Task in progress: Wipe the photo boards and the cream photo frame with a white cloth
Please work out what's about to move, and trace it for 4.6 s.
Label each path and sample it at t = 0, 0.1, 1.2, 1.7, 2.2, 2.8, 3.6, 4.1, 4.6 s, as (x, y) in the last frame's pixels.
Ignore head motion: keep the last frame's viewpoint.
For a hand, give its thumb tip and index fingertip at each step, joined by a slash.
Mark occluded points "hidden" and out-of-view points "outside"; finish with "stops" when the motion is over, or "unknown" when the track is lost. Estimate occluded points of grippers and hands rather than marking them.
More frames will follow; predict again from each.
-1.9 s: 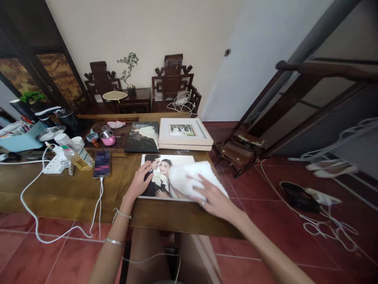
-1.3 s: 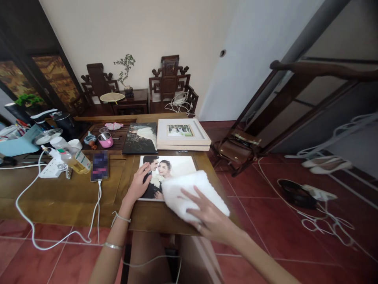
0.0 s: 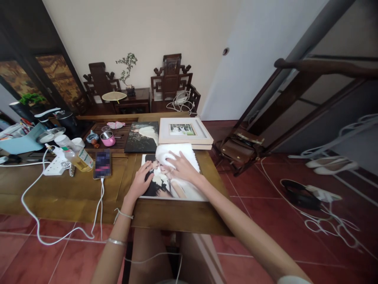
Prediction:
white cloth: (178, 160) (177, 169) (178, 197) (167, 160) (179, 164) (194, 170) (195, 176) (196, 187) (191, 162)
right hand: (168, 168)/(164, 164) (170, 180)/(164, 177) (177, 217)/(171, 214) (160, 159)/(159, 162) unknown

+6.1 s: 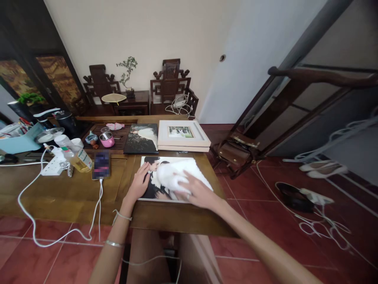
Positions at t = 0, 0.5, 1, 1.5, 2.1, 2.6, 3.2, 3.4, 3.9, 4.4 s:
white cloth: (183, 179) (180, 189) (179, 162) (184, 196) (168, 186) (188, 173) (189, 164) (198, 183) (189, 162) (196, 203)
right hand: (178, 191)/(175, 189) (180, 210)/(166, 205) (170, 168)/(165, 165) (184, 213)/(178, 214) (164, 207)/(153, 202) (179, 177)/(174, 174) (180, 165)/(178, 162) (195, 196)/(188, 194) (185, 168)/(180, 166) (199, 225)/(191, 225)

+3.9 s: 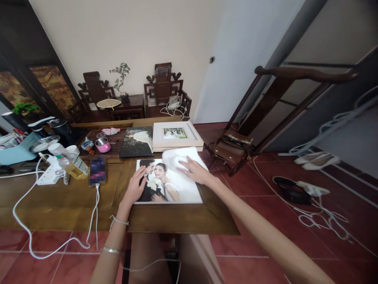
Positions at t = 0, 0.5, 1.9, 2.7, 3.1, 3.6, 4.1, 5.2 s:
white cloth: (184, 163) (192, 204) (176, 177) (170, 172) (184, 184) (162, 186) (195, 181) (189, 200)
left hand: (146, 177)/(149, 169) (146, 177)/(149, 168) (146, 178)/(149, 169) (146, 177)/(149, 168) (147, 177)/(149, 169) (138, 172)/(143, 165) (149, 179)/(150, 170) (149, 179)/(151, 171)
right hand: (179, 169)/(175, 167) (195, 225)/(188, 226) (171, 191)/(164, 189) (163, 184)/(158, 183) (182, 199)/(178, 194) (160, 206)/(150, 203) (187, 184)/(183, 183) (187, 217)/(184, 218)

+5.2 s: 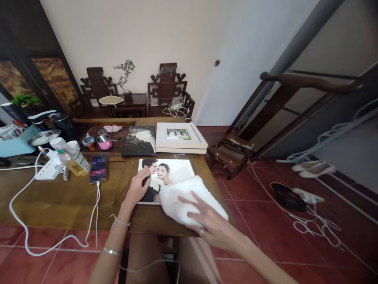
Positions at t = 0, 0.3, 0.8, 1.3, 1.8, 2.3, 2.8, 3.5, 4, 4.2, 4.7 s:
white cloth: (192, 202) (187, 170) (194, 194) (182, 166) (190, 205) (179, 164) (180, 186) (181, 204) (167, 172) (163, 193) (180, 169)
left hand: (151, 178)/(153, 170) (151, 179)/(153, 170) (151, 178)/(153, 170) (150, 179)/(152, 170) (151, 178)/(153, 170) (150, 178)/(152, 170) (151, 179)/(153, 170) (151, 178)/(152, 170) (146, 176)/(149, 165) (141, 173)/(145, 164) (151, 180)/(153, 170)
right hand: (190, 219)/(186, 220) (183, 175)/(178, 173) (191, 210)/(188, 211) (179, 168)/(175, 169) (188, 225)/(186, 227) (171, 173)/(165, 172) (179, 204)/(173, 204) (185, 227)/(175, 226) (161, 186)/(155, 182) (163, 216)/(155, 214) (170, 171)/(166, 170)

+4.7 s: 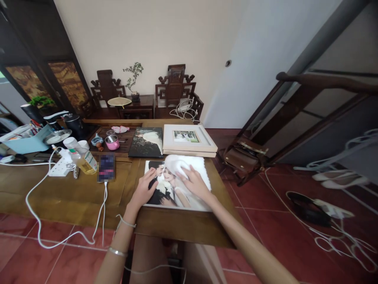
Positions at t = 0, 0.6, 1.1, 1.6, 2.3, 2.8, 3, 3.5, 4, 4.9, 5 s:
white cloth: (188, 172) (193, 169) (197, 201) (193, 179) (186, 167) (187, 203) (182, 174) (184, 204) (185, 170) (173, 167) (162, 165)
right hand: (177, 174)/(172, 173) (185, 172)/(182, 171) (196, 220)/(193, 218) (185, 182)/(180, 180) (176, 173)/(171, 171) (181, 221)/(176, 218) (171, 182)/(168, 180) (182, 224)/(171, 221) (172, 176)/(168, 172) (165, 168)/(162, 170) (156, 167)/(154, 168)

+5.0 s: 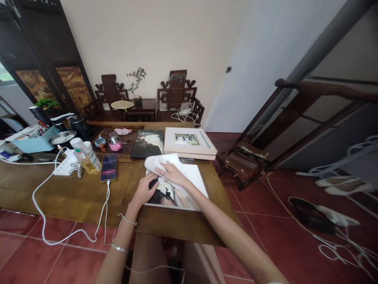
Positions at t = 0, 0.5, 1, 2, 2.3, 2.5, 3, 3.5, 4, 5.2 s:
white cloth: (164, 166) (203, 180) (194, 181) (193, 170) (193, 196) (193, 207) (184, 172) (192, 186) (175, 200) (200, 173)
right hand: (157, 168)/(155, 169) (195, 184)/(192, 182) (190, 193)/(188, 192) (184, 174)/(183, 175) (191, 215)/(183, 214) (194, 228)/(190, 231) (174, 180)/(170, 178) (184, 197)/(179, 195) (172, 216)/(162, 214) (192, 176)/(188, 174)

